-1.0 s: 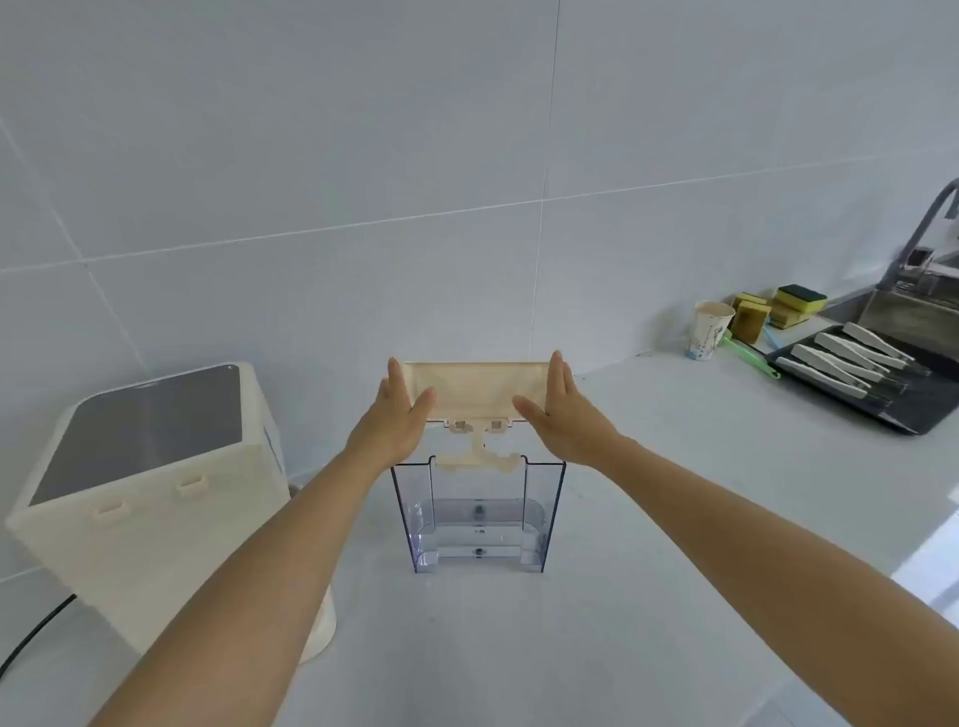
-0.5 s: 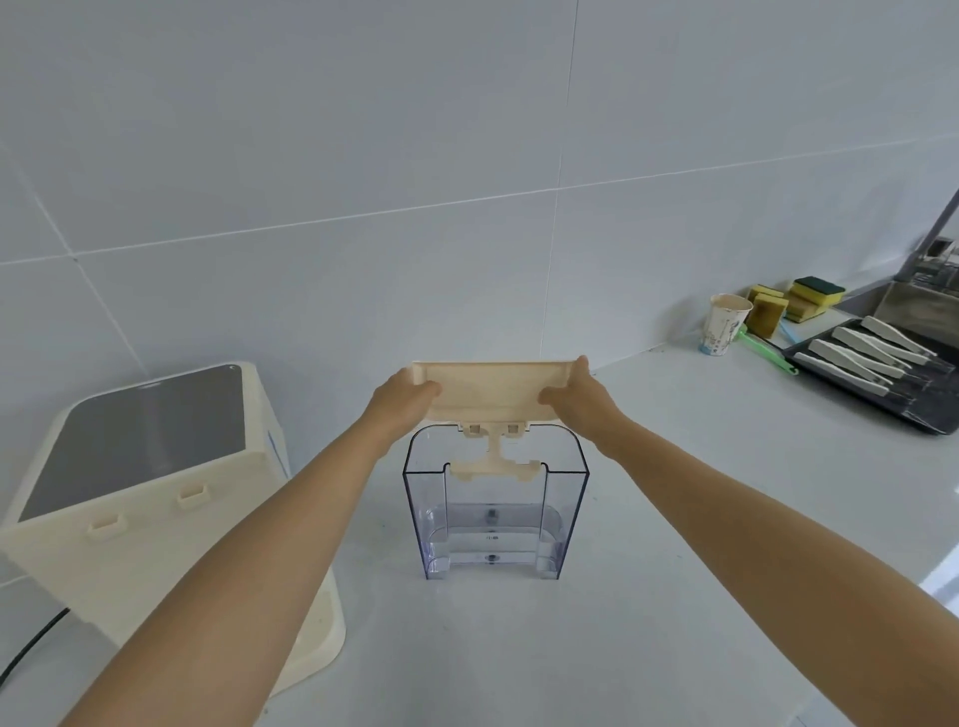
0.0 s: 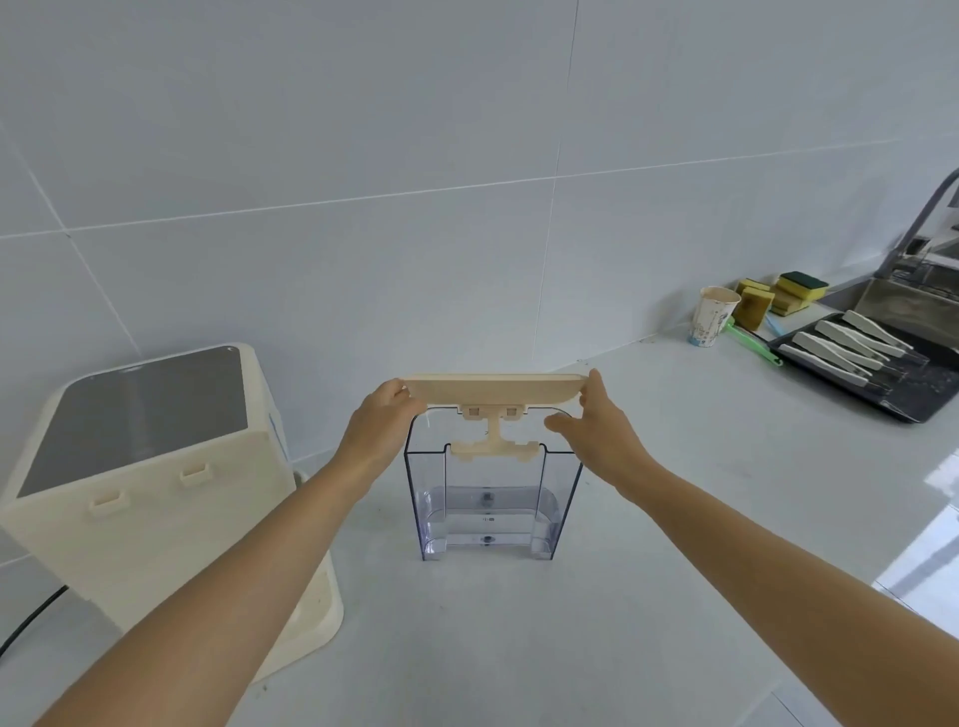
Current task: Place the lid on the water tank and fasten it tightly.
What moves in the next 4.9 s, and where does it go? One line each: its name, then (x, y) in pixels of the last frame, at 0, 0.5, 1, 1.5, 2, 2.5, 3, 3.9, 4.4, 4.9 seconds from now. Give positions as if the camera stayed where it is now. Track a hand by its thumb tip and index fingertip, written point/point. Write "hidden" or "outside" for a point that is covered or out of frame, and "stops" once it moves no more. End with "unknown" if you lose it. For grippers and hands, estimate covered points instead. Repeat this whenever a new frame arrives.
cream water tank lid: (493, 388) (495, 425) (494, 428) (494, 428) (491, 429) (478, 427) (467, 438) (426, 461) (415, 465) (432, 481)
clear plastic water tank: (490, 496) (490, 501) (490, 503) (491, 504) (497, 506) (496, 503) (477, 524) (418, 549) (413, 557) (432, 566)
left hand: (424, 396)/(430, 389) (419, 465)/(434, 447) (420, 494)/(413, 440) (431, 508)/(397, 427) (472, 490)/(440, 411) (492, 493)/(446, 432) (482, 456)/(411, 408) (462, 492)/(413, 413) (420, 522)/(439, 425) (411, 544)/(466, 438)
right hand: (549, 415)/(571, 378) (564, 491)/(571, 434) (554, 508)/(565, 444) (546, 522)/(584, 430) (528, 430)/(557, 381) (509, 463)/(530, 398) (497, 485)/(520, 413) (351, 667)/(382, 520) (416, 627)/(415, 534) (476, 543)/(501, 432)

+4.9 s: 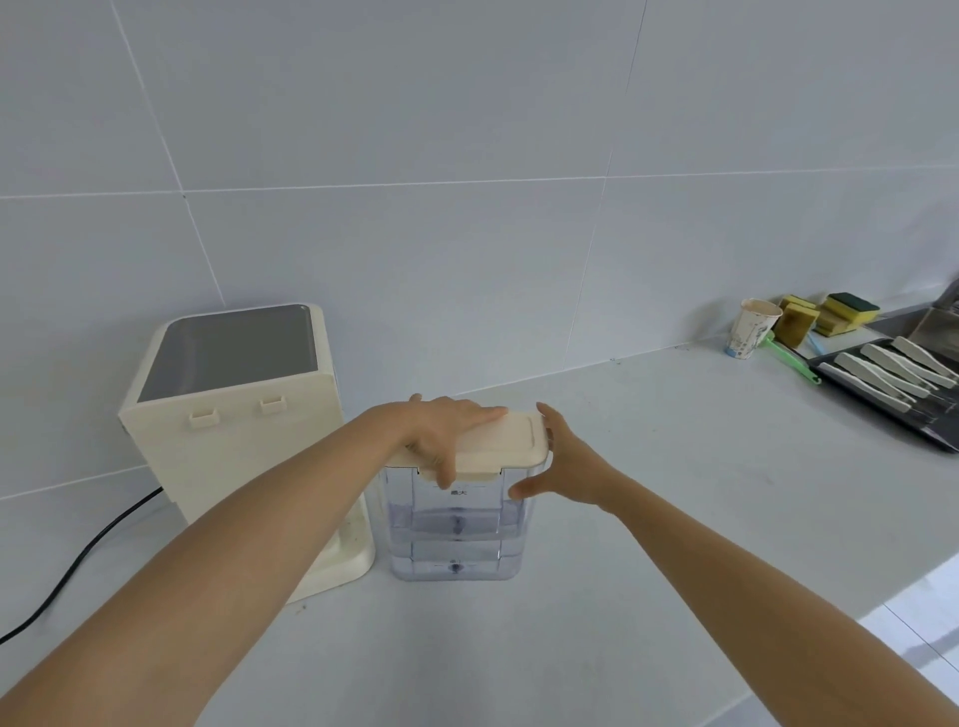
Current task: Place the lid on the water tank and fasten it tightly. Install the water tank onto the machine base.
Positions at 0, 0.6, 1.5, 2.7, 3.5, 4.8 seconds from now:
cream water tank lid: (469, 439) (458, 438) (336, 344) (218, 338) (231, 382) (246, 416)
clear plastic water tank: (460, 519) (457, 521) (350, 464) (240, 450) (250, 481) (260, 503)
left hand: (447, 488)/(503, 404) (423, 502)/(386, 412) (294, 444)/(252, 401) (164, 432)/(145, 378) (185, 473)/(172, 413) (198, 502)/(174, 442)
right hand: (504, 494)/(535, 403) (497, 517)/(517, 447) (396, 427)/(422, 372) (275, 417)/(305, 374) (285, 452)/(313, 390) (293, 484)/(318, 409)

